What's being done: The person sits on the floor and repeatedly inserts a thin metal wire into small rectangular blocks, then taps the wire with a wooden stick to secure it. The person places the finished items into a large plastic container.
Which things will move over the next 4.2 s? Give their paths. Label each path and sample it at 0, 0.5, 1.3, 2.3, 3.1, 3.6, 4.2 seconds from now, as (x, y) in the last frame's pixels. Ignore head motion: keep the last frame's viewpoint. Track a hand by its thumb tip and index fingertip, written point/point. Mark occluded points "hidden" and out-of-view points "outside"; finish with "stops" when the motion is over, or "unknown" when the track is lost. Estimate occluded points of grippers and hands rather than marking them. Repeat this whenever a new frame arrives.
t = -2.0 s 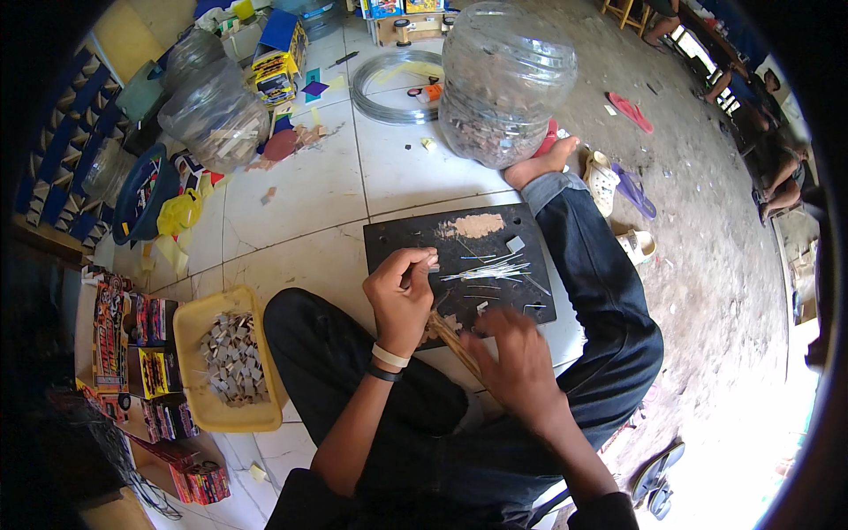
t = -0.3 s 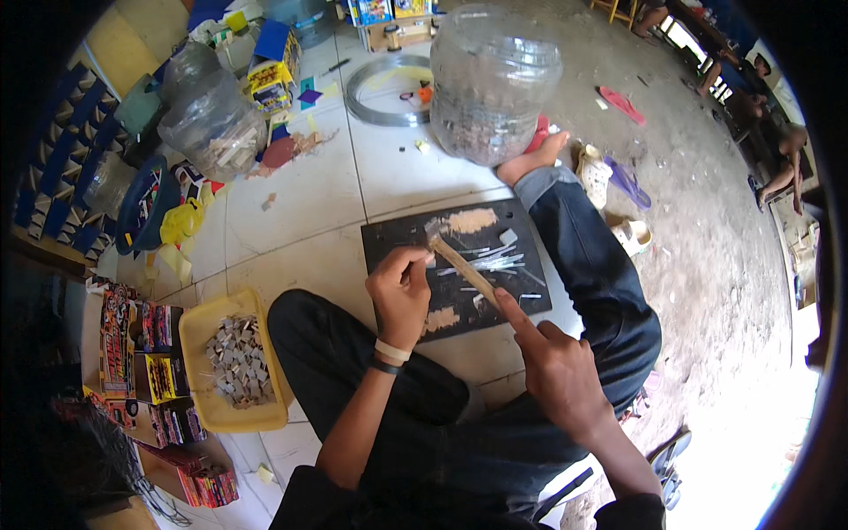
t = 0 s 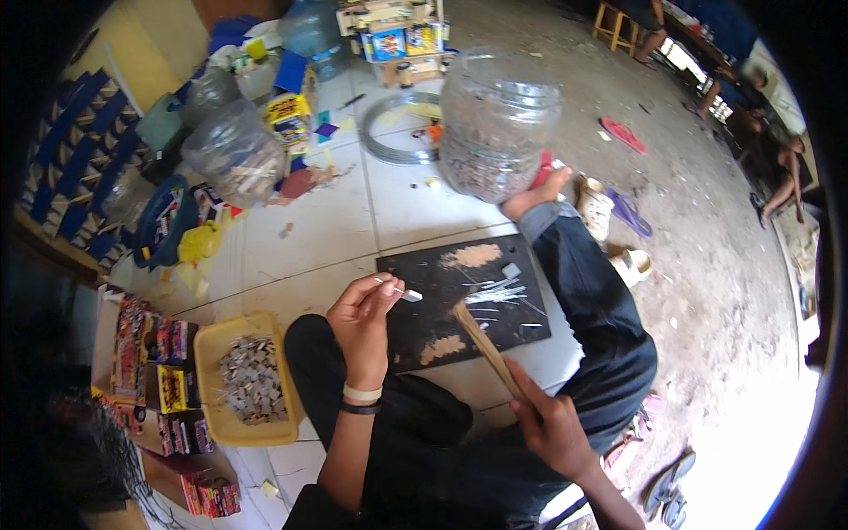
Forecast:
wooden-handled hammer: (496, 358) (475, 406) stops
small rectangular block: (510, 270) (510, 270) (442, 292) (441, 300) (416, 330) (401, 305) (405, 296)
left hand: (388, 285)/(387, 279) (183, 352)/(170, 337) (430, 292)/(432, 280) (437, 299)/(435, 290) (399, 333)/(410, 315) (390, 305)/(389, 299) (395, 296)/(391, 287)
right hand: (519, 406)/(512, 359) (502, 376)/(505, 351) (448, 299)/(449, 280) (445, 307)/(447, 304) (427, 332)/(421, 327) (417, 323)/(429, 309) (426, 301)/(436, 296)

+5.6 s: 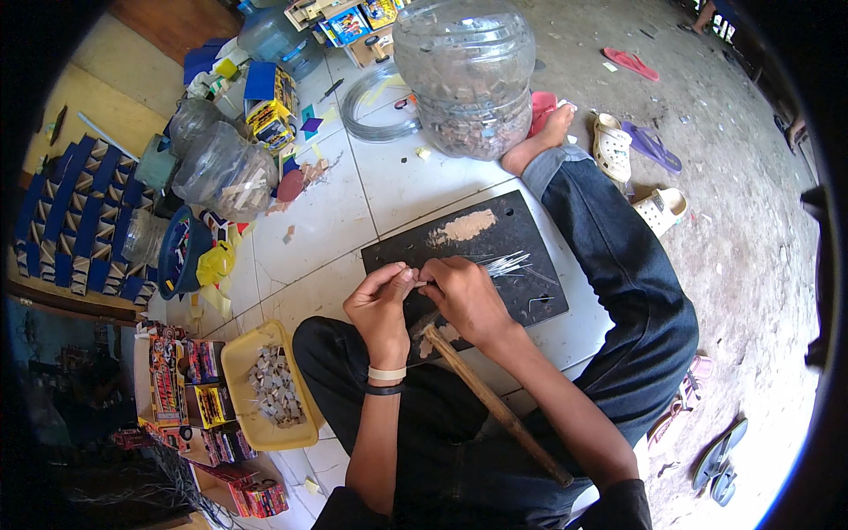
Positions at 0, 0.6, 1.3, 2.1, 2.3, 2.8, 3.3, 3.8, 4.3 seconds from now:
wooden-handled hammer: (488, 396) (488, 396) (494, 314) (470, 294) (463, 266) (492, 319) (502, 384) (510, 389) (510, 389)
large clear plastic jar of blocks: (466, 82) (466, 82) (466, 82) (466, 82) (466, 82) (466, 82) (466, 82) (471, 80) (427, 140)
small rectangular block: (413, 276) (416, 276) (425, 281) (427, 280) (427, 279) (406, 291) hidden hidden hidden
left hand: (408, 272)/(400, 263) (410, 272)/(404, 268) (416, 271)/(418, 268) (420, 273)/(403, 251) (421, 275)/(391, 248) (394, 286)/(379, 269) (243, 348)/(235, 340) (476, 66)/(461, 17) (496, 208)/(479, 181)
right hand: (426, 290)/(431, 277) (427, 288)/(428, 277) (535, 387)/(528, 339) (538, 357)/(508, 302) (529, 355)/(514, 294) (540, 380)/(528, 335) (514, 376)/(512, 341) (582, 265)/(582, 253) (572, 271)/(569, 263)

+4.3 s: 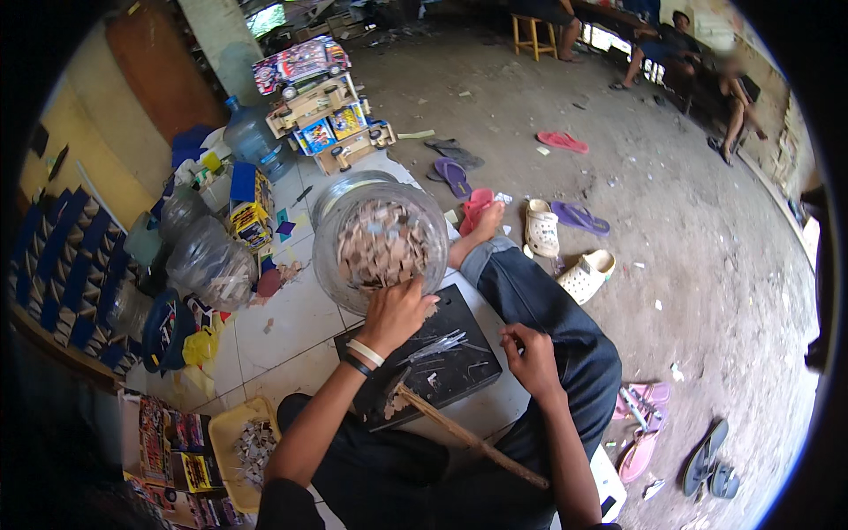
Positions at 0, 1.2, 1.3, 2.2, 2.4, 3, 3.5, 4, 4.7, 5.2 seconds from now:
large clear plastic jar of blocks: (382, 248) (415, 236) stops
handful of small grey blocks: hidden hidden (399, 311) (396, 381) (399, 381) hidden hidden (396, 338) (384, 340) (384, 340)
left hand: (437, 298)/(423, 278) (433, 317)/(432, 295) (406, 309)/(406, 289) (386, 348)/(394, 361) (389, 350)/(399, 357) (387, 324)/(400, 335) (413, 345)/(414, 338) (393, 341)/(391, 329) (360, 328)/(370, 337) (363, 352)/(374, 358)
right hand: (507, 339)/(504, 333) (411, 238)/(405, 221) (409, 248)/(404, 220) (437, 265)/(434, 256) (432, 260)/(431, 251) (429, 259)/(427, 249) (427, 279)/(434, 264) (434, 281)/(434, 272) (428, 235)/(421, 220) (445, 247)/(438, 239)

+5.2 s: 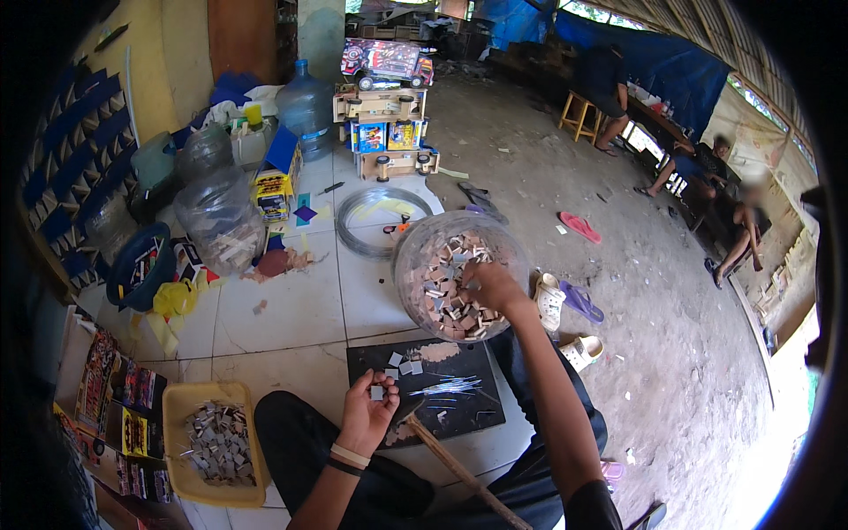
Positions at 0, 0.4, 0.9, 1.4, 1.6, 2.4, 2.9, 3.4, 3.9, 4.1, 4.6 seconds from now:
left hand: (367, 369)/(377, 379) (371, 373)/(378, 383) (369, 375)/(377, 384) (372, 381)/(378, 390) (371, 381)/(377, 390) (366, 384)/(371, 393) (370, 385)/(376, 394) (368, 376)/(372, 384) (386, 370)/(398, 374) (395, 370)/(416, 370) (385, 348)/(389, 355)
right hand: (471, 293)/(467, 283) (447, 277)/(457, 253) (463, 263)/(467, 256) (449, 292)/(457, 292) (458, 276)/(467, 278) (447, 287)/(467, 285) (449, 293)/(456, 291) (453, 295)/(451, 293) (472, 279)/(481, 276) (414, 379)/(413, 372) (490, 286)/(477, 275)

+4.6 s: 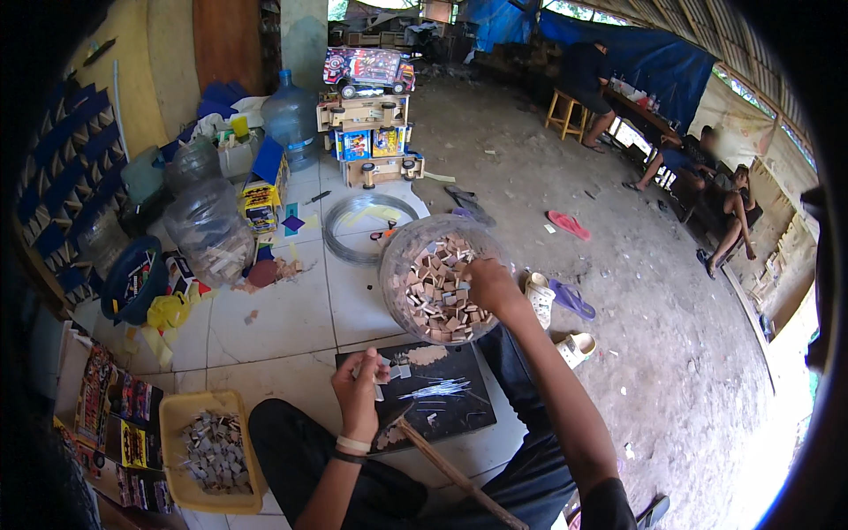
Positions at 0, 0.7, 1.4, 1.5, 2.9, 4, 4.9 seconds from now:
left hand: (373, 353)/(377, 359) (406, 385)/(404, 368) (359, 359)/(376, 364) (360, 361)/(374, 368) (377, 364)/(381, 360) stops
right hand: (476, 288)/(463, 277) (475, 285)/(463, 279) (432, 326)/(414, 314) (445, 308)/(429, 296) (463, 290)/(455, 277) (459, 286)/(465, 280) (459, 273)/(456, 270)

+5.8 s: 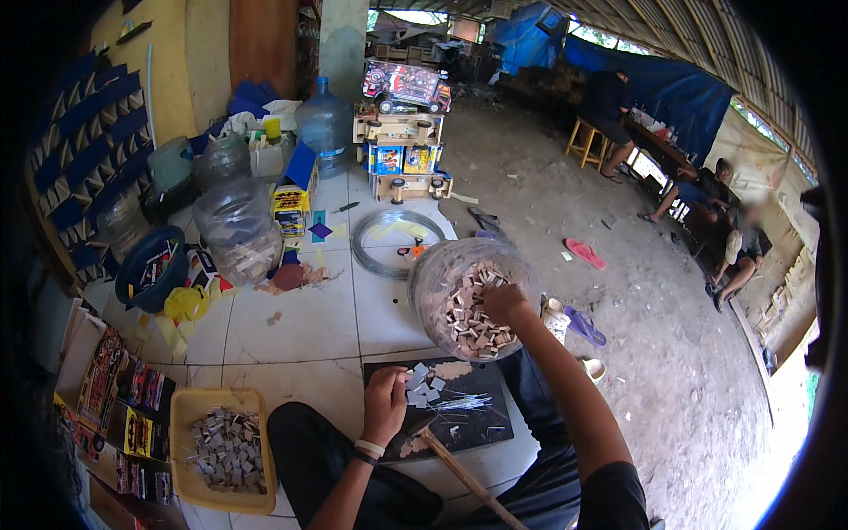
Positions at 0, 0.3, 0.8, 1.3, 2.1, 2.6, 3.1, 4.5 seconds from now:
large clear plastic jar of blocks: (473, 298) (473, 298) (473, 298) (473, 298) (473, 298) (473, 298) (473, 298) (453, 249)
handful of small grey blocks: hidden hidden hidden (497, 295) (438, 387) (432, 404) (396, 413) hidden
left hand: (401, 378)/(407, 376) (403, 377)/(407, 376) (404, 376)/(408, 374) (402, 376)/(407, 374) (422, 360)/(441, 358) (424, 373)/(441, 376) (383, 378)/(392, 383) (387, 383)/(389, 378)
right hand: (488, 307)/(491, 299) (483, 305)/(491, 300) (481, 293)/(499, 298) (492, 275)/(487, 301) (439, 370)/(451, 383) (495, 294)/(494, 304) (459, 379)/(457, 373) (470, 252)/(471, 220)

